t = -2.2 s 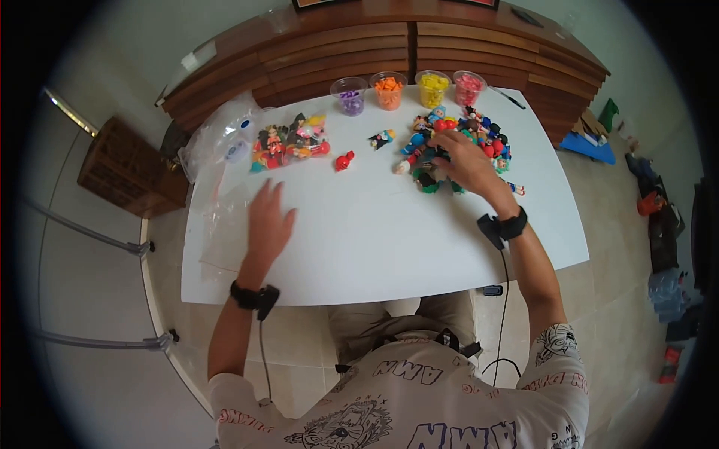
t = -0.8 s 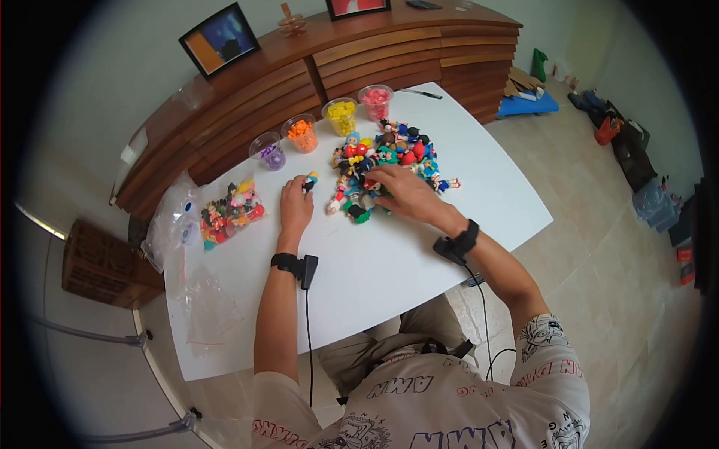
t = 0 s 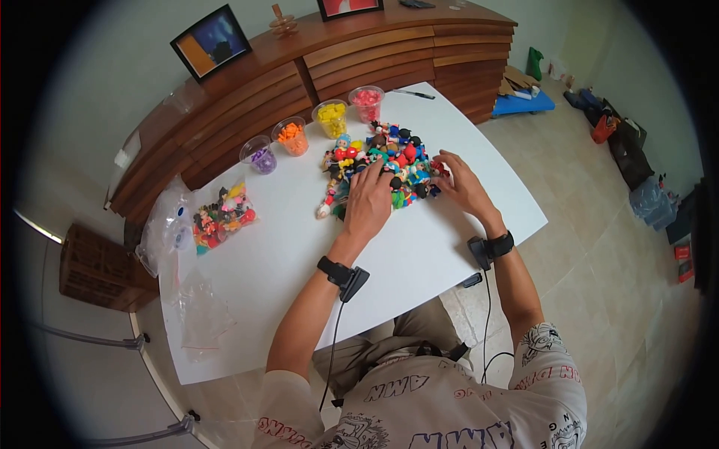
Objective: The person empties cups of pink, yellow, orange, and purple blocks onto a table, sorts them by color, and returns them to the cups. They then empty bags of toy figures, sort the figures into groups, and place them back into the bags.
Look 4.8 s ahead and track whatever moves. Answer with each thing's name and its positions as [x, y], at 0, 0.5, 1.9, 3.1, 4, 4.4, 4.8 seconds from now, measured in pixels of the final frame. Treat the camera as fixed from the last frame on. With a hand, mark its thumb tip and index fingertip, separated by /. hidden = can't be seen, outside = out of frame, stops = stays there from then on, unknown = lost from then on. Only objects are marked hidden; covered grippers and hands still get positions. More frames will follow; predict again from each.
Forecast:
clear zip bag with pink, yellow and red figures: [235, 205] [235, 205] [235, 205] [267, 226] [317, 155] [319, 91] [289, 229]
left hand: [387, 186]/[390, 172] [351, 168]/[347, 148] [303, 178]/[277, 155] [242, 260]/[242, 259] [271, 128]/[268, 143] [255, 112]/[278, 142] [259, 230]/[267, 214]
right hand: [435, 181]/[434, 162] [398, 182]/[395, 155] [403, 143]/[402, 128] [278, 263]/[289, 256] [321, 108]/[339, 117] [340, 73]/[348, 85] [329, 280]/[329, 267]

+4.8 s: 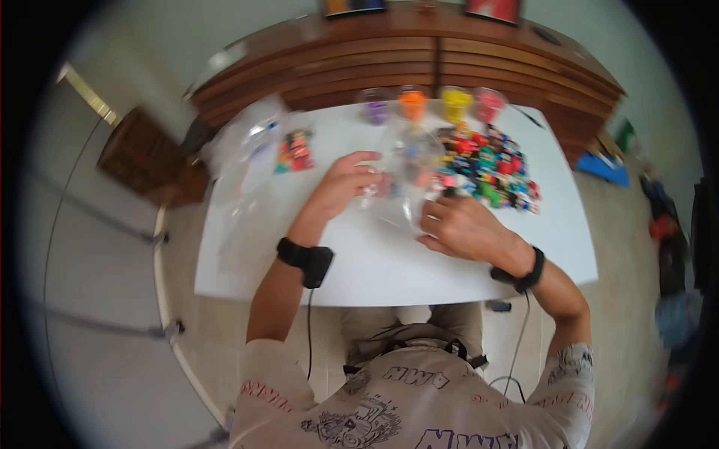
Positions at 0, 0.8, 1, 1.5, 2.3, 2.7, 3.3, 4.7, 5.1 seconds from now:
clear zip bag with pink, yellow and red figures: [402, 180] [258, 221] [260, 219] [254, 222] stops
clear zip bag with orange, red and teal figures: [295, 149] [295, 149] [295, 149] [295, 149] [295, 149] [295, 149] [295, 149] [376, 193] [374, 191]
dark blue and black toy figure: [405, 180] [405, 180] [396, 181] [443, 156] hidden hidden hidden hidden hidden
left hand: [377, 167]/[383, 158] [275, 232]/[267, 210] [272, 226]/[264, 207] [368, 198]/[365, 174] [440, 149]/[439, 122] [441, 140]/[441, 131] [488, 172]/[486, 146] [352, 208]/[336, 183] [343, 218]/[336, 214]
right hand: [429, 240]/[434, 229] [409, 194]/[405, 174] [395, 195]/[394, 169] [427, 178]/[430, 148] [459, 135]/[455, 126] [521, 163]/[521, 160] [502, 172]/[508, 155] [396, 236]/[404, 227] [389, 233]/[396, 231]

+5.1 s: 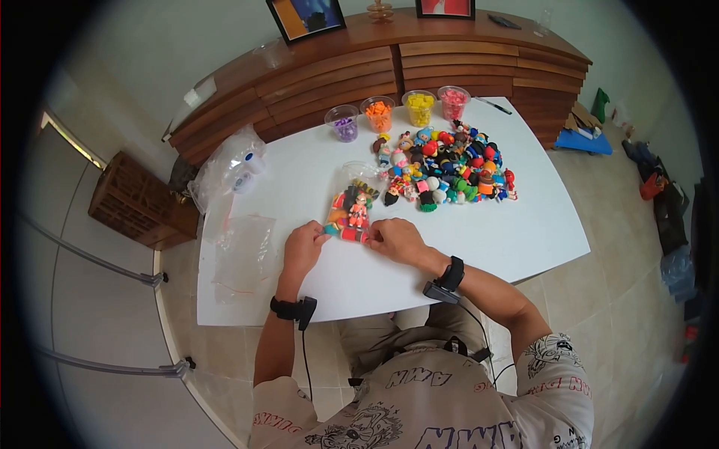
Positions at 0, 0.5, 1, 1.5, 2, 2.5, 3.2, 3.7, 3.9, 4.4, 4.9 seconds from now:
clear zip bag with orange, red and teal figures: [353, 205] [362, 178] [444, 99] [414, 159] [395, 195] [321, 191] stops
left hand: [325, 236]/[318, 233] [328, 170]/[326, 173] [406, 82]/[398, 88] [393, 140]/[416, 154] [379, 205]/[385, 192] [327, 180]/[306, 157] [434, 187]/[421, 153] [449, 165]/[429, 131] [449, 165]/[428, 131] [427, 187]/[399, 160] [419, 186]/[397, 159]
right hand: [370, 244]/[378, 240] [387, 152]/[387, 163] [480, 64]/[476, 73] [455, 193]/[452, 197] [428, 166]/[421, 156] [432, 128]/[439, 111] [468, 159]/[465, 147] [495, 153]/[495, 146] [506, 153]/[505, 147] [499, 200]/[515, 173] [500, 211]/[519, 170]

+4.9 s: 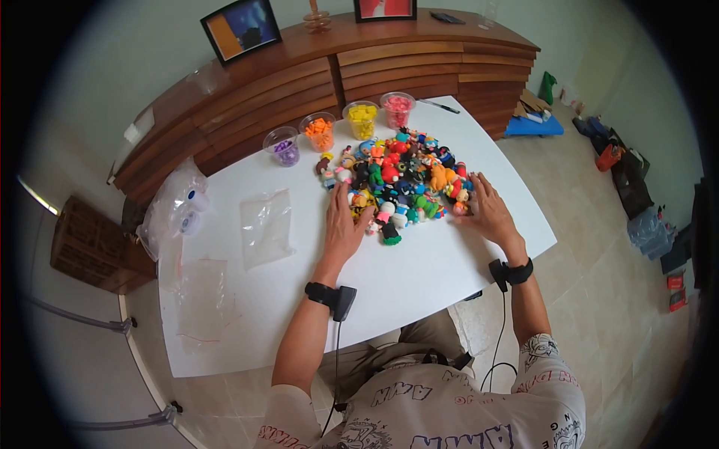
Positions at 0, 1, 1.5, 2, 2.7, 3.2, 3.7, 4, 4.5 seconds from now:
clear zip bag with orange, red and teal figures: [266, 228] [266, 228] [266, 228] [266, 228] [266, 228] [271, 228] [351, 206] [325, 213] [310, 218]
black toy figure with green hat: [390, 233] [390, 233] [400, 229] [427, 254] hidden hidden hidden hidden hidden
left hand: [370, 207]/[342, 182] [348, 200]/[345, 196] [368, 183]/[363, 175] [395, 210]/[396, 183] [368, 224]/[342, 193] [282, 229]/[279, 221] [305, 220]/[300, 202] [284, 213]/[281, 205] [277, 215]/[280, 223]
right hand: [458, 220]/[474, 175] [425, 224]/[413, 201] [409, 241]/[396, 227] [425, 239]/[419, 234] [416, 203]/[415, 177] [384, 226]/[373, 200] [349, 194]/[347, 192] [353, 189]/[349, 190] [353, 201]/[346, 192]

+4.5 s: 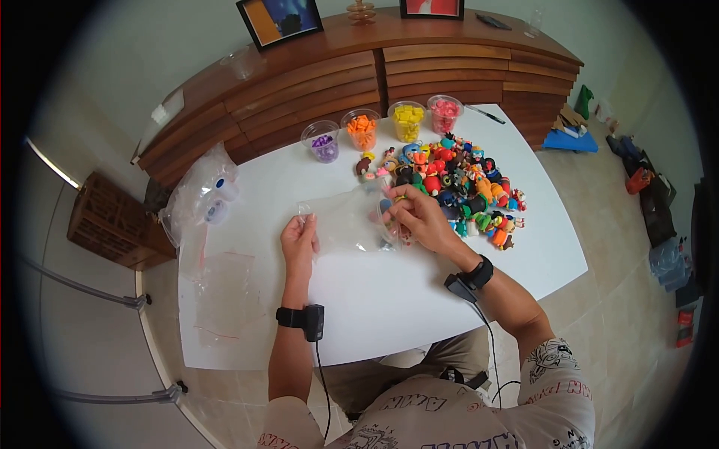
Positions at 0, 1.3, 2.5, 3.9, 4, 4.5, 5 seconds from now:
clear zip bag with orange, red and teal figures: [348, 222] [330, 239] [316, 240] [308, 238] [307, 238] [305, 234] [298, 230]
round red toy figure: [431, 182] [431, 182] [431, 182] hidden hidden [439, 156] [333, 242]
left hand: [312, 215]/[314, 224] [304, 221]/[291, 210] [336, 233]/[333, 235] [328, 228]/[325, 232] [332, 231]/[328, 232] [322, 229]/[320, 228] [316, 225]/[315, 222]
right hand: [396, 210]/[390, 199] [395, 219]/[390, 212] [399, 216]/[391, 199] [388, 197]/[378, 182] [421, 163]/[419, 149] [442, 168]/[445, 152] [347, 253]/[337, 236]

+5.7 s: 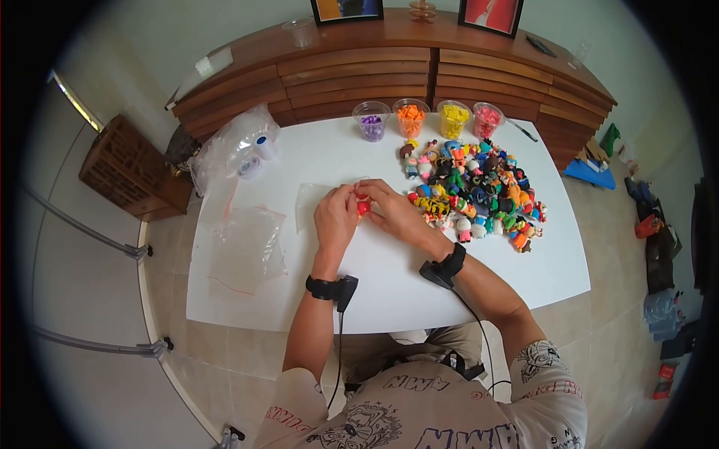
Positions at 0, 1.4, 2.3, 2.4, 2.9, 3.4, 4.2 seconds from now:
clear zip bag with orange, red and teal figures: [331, 207] [343, 199] [357, 197] [357, 196] [346, 198] [356, 211] [353, 198]
round red toy figure: [363, 207] [350, 202] hidden hidden hidden [327, 213] hidden
small yellow and red toy figure: [466, 153] [466, 153] [473, 160] [476, 159] [362, 222] [351, 218] hidden
yellow toy figure with black stripes: [433, 204] [433, 204] [433, 204] [433, 204] [433, 204] [429, 205] [372, 199]
left hand: [352, 191]/[352, 189] [334, 188]/[333, 185] [360, 192]/[357, 191] [357, 191]/[354, 190] [338, 184]/[336, 188] [378, 223]/[378, 217] [353, 194]/[350, 195]
right hand: [367, 216]/[360, 191] [363, 182]/[371, 192] [457, 150]/[462, 135] [462, 161]/[467, 149] [366, 186]/[367, 178] [436, 223]/[438, 195] [378, 214]/[385, 201]

